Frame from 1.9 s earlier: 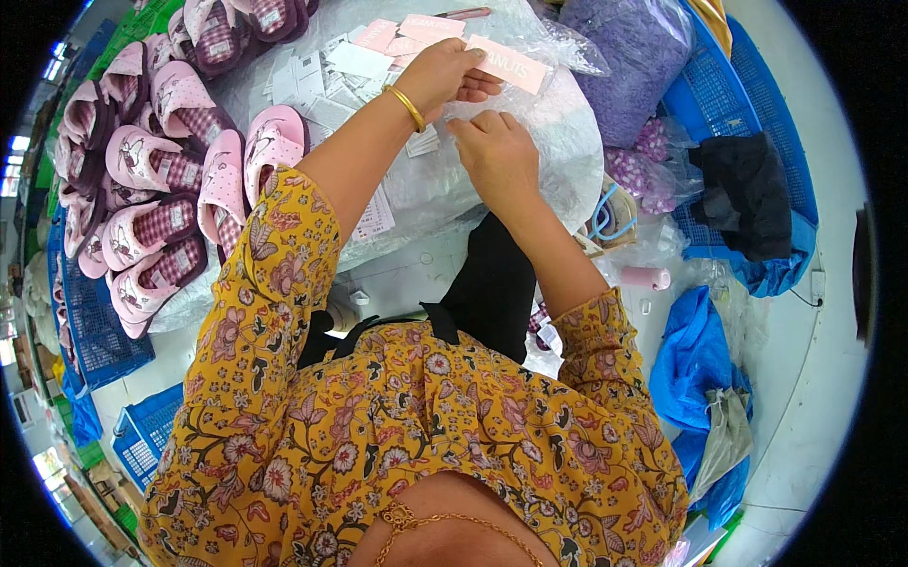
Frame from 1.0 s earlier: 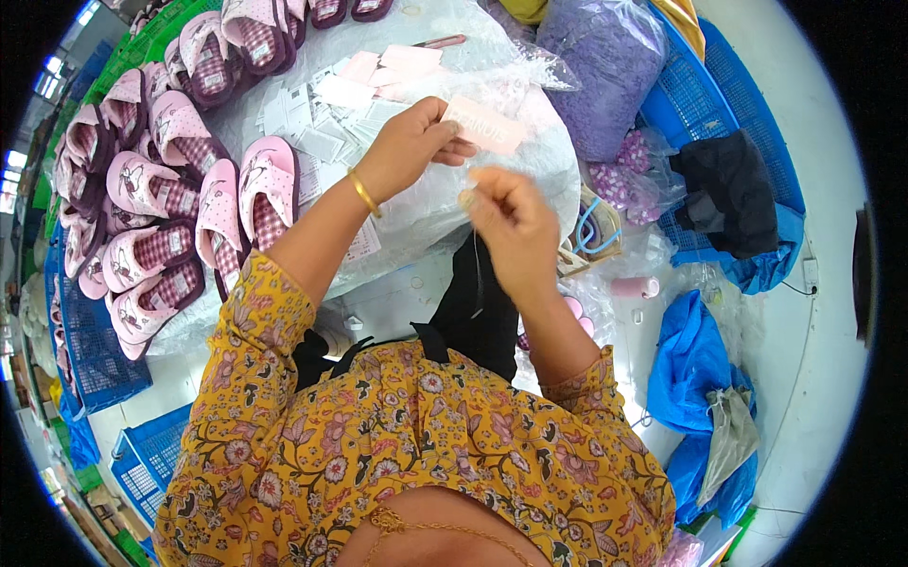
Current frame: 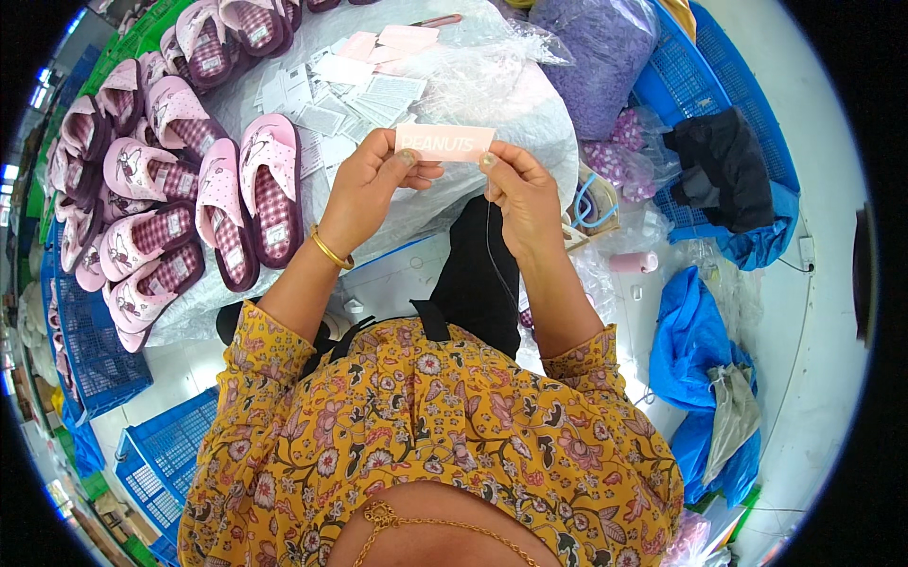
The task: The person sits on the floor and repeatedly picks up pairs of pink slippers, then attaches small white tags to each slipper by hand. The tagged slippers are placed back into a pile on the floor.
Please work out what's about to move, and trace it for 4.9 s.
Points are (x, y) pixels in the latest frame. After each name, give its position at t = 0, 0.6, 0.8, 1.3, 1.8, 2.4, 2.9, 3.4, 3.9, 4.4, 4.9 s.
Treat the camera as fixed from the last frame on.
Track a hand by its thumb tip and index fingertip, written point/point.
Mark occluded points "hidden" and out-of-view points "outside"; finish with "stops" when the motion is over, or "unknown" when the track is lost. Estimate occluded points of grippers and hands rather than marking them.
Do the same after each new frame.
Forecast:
pink Peanuts tag: (444, 143) (413, 228) (410, 249) hidden hidden (394, 258) hidden hidden hidden (368, 281) hidden
long white barcode tag: hidden (331, 180) (331, 180) (331, 180) (331, 180) (312, 200) (334, 248) (323, 299) (332, 293) (331, 281) (336, 258)
left hand: (409, 150)/(418, 151) (425, 194)/(436, 208) (434, 216)/(430, 222) (406, 249)/(398, 245) (351, 233)/(352, 204) (326, 239)/(329, 228) (342, 279)/(333, 257) (343, 281)/(346, 263) (309, 256)/(327, 253) (340, 257)/(339, 258) (338, 261)/(333, 257)
right hand: (484, 159)/(482, 148) (456, 214)/(457, 209) (444, 227)/(446, 220) (420, 255)/(421, 237) (420, 243)/(419, 236) (404, 226)/(405, 221) (367, 249)/(367, 242) (356, 266)/(350, 258) (367, 250)/(366, 240) (370, 244)/(374, 228) (366, 263)/(371, 234)

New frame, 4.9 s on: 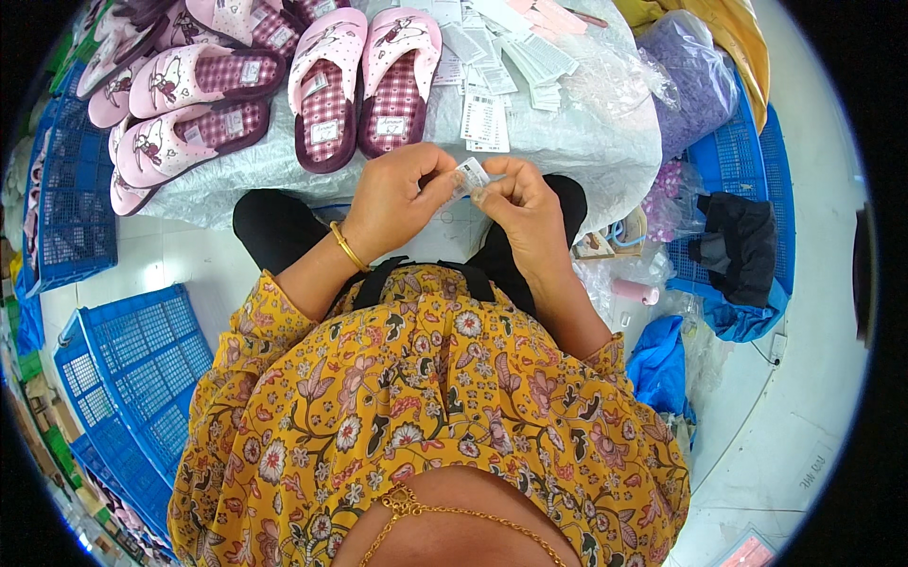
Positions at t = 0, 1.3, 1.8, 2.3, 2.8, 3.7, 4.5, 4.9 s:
long white barcode tag: (470, 176) hidden (499, 211) (506, 188) (509, 190) (495, 179) stops
white tag with dense text: hidden hidden hidden hidden (505, 20) (512, 70) (509, 79) (490, 139)
left hand: (455, 180)/(447, 174) (454, 191)/(449, 191) (448, 47)/(464, 31) (460, 17)/(458, 8) (494, 25)/(472, 27) (513, 81)/(503, 84) (514, 92)/(504, 89) (486, 142)/(503, 131)
right hand: (476, 194)/(485, 169) (468, 208)/(465, 204) (501, 186)/(504, 181) (521, 187)/(522, 182) (532, 139)/(530, 121) (522, 128)/(524, 112) (526, 137)/(526, 123) (526, 144)/(526, 132)

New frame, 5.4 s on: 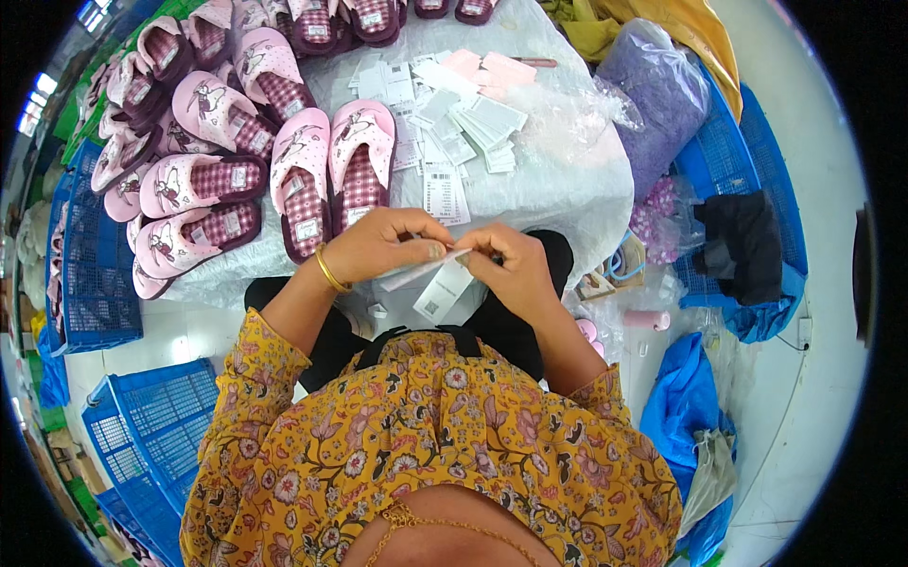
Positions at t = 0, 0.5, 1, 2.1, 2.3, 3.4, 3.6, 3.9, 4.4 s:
long white barcode tag: (444, 289) (437, 272) hidden hidden hidden (474, 271) (482, 270) (464, 282) hidden
white tag with dense text: (420, 269) (444, 260) (465, 251) (471, 259) (465, 266) (444, 246) (447, 251) (429, 267) (390, 298)
small white tag: hidden hidden hidden (435, 117) (434, 128) (470, 199) (459, 211) (448, 228) hidden
left hand: (439, 251)/(448, 248) (448, 243)/(445, 239) (412, 68)/(413, 61) (439, 96)/(434, 97) (431, 108)/(429, 102) (456, 200)/(468, 187) (449, 205)/(461, 203) (432, 229)/(433, 225) (389, 262)/(393, 249)
right hand: (465, 257)/(463, 247) (466, 256)/(466, 236) (481, 247)/(481, 244) (487, 257)/(485, 253) (484, 259)/(483, 255) (468, 206)/(475, 185) (465, 217)/(470, 205) (456, 248)/(465, 226) (428, 254)/(434, 234)

